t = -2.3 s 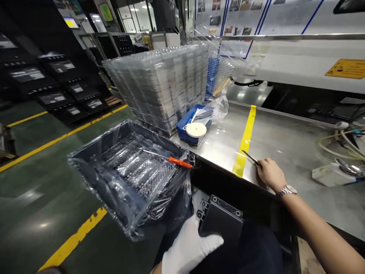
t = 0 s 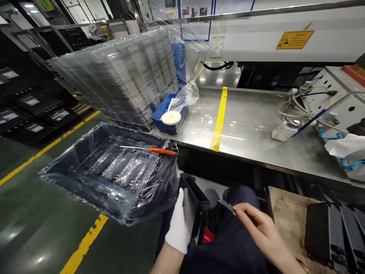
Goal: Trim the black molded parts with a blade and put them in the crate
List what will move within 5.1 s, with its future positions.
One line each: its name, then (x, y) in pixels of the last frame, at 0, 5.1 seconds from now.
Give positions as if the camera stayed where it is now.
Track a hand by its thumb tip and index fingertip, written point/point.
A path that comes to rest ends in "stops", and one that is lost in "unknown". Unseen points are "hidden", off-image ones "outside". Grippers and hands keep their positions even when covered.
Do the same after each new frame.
black molded plastic part: (194, 208) (170, 181)
slim metal trimming blade: (229, 208) (197, 170)
left hand: (182, 191)/(192, 185) (177, 172)/(171, 161)
right hand: (236, 210)/(232, 216) (215, 175)/(204, 160)

